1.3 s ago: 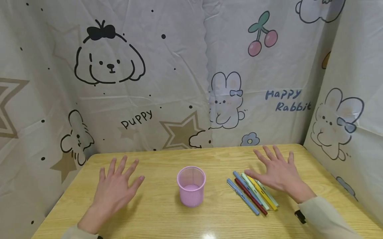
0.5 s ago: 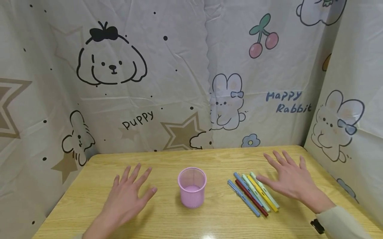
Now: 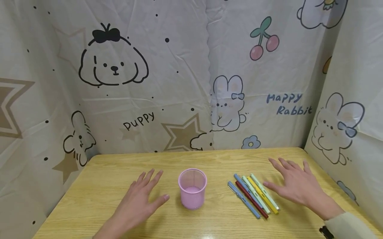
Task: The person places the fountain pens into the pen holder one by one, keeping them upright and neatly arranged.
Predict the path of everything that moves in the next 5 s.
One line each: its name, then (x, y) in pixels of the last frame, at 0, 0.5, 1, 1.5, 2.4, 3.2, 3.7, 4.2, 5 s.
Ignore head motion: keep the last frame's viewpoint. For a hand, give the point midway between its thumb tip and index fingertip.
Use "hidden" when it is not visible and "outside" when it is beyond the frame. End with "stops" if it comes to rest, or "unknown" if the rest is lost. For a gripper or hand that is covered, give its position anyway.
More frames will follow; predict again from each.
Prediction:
pale green fountain pen: (265, 192) (265, 192) (265, 192) (265, 192) (270, 190) (272, 190) stops
left hand: (166, 180) (178, 183) (186, 183) (190, 184) stops
right hand: (264, 169) (264, 180) (261, 185) (261, 188) (266, 188) stops

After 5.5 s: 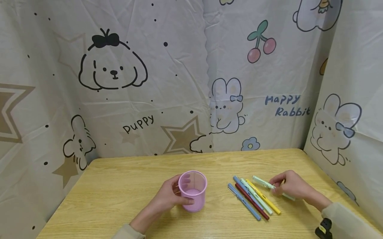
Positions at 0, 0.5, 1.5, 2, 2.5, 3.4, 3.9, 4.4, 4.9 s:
pale green fountain pen: (274, 188) (268, 184) (251, 177) (242, 174) (233, 170) (215, 162) (204, 161) (197, 165) (194, 170)
right hand: (268, 185) (263, 181) (246, 175) (238, 171) (229, 168) (213, 161) (203, 162) (196, 166) (191, 169)

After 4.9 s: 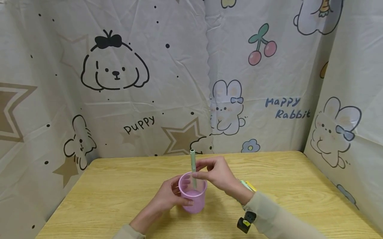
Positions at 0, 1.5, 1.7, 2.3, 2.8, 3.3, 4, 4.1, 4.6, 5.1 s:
pale green fountain pen: (194, 171) (188, 182) stops
yellow fountain pen: (252, 187) (252, 187) (252, 187) (252, 187) (252, 187) (252, 187) (267, 198) (267, 198) (271, 198) (276, 198)
right hand: (192, 170) (191, 175) (201, 171) (235, 169) (247, 176) (256, 187) (260, 194) (260, 195) (262, 195) (267, 195)

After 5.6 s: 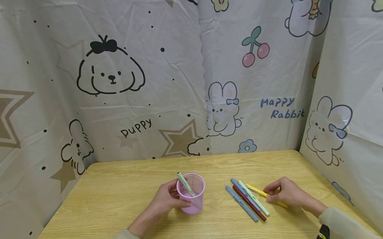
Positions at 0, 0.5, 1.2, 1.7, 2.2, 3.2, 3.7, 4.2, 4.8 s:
yellow fountain pen: (267, 196) (267, 194) (267, 194) (267, 194) (266, 194) (264, 191) (258, 189) (246, 186) (230, 180)
right hand: (263, 193) (265, 192) (263, 193) (263, 193) (262, 193) (262, 189) (256, 186) (245, 184) (232, 180)

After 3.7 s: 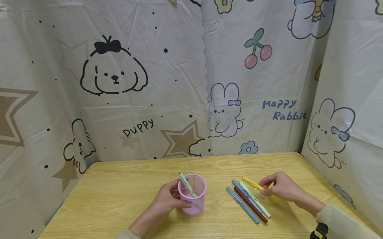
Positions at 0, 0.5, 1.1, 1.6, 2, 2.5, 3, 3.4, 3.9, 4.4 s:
yellow fountain pen: (262, 189) (251, 186) (238, 181) (226, 176) (218, 173) (210, 167) (203, 167) (200, 169) (198, 172) (196, 174)
right hand: (257, 188) (247, 185) (234, 181) (222, 175) (215, 171) (207, 166) (201, 166) (198, 169) (196, 171) (195, 172)

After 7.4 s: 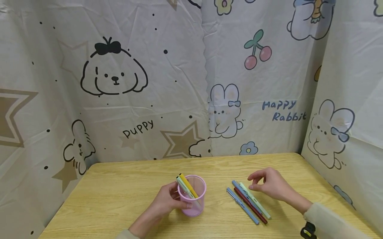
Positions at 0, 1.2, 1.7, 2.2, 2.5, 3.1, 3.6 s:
right hand: (246, 182) (252, 198) (255, 197) (257, 197) stops

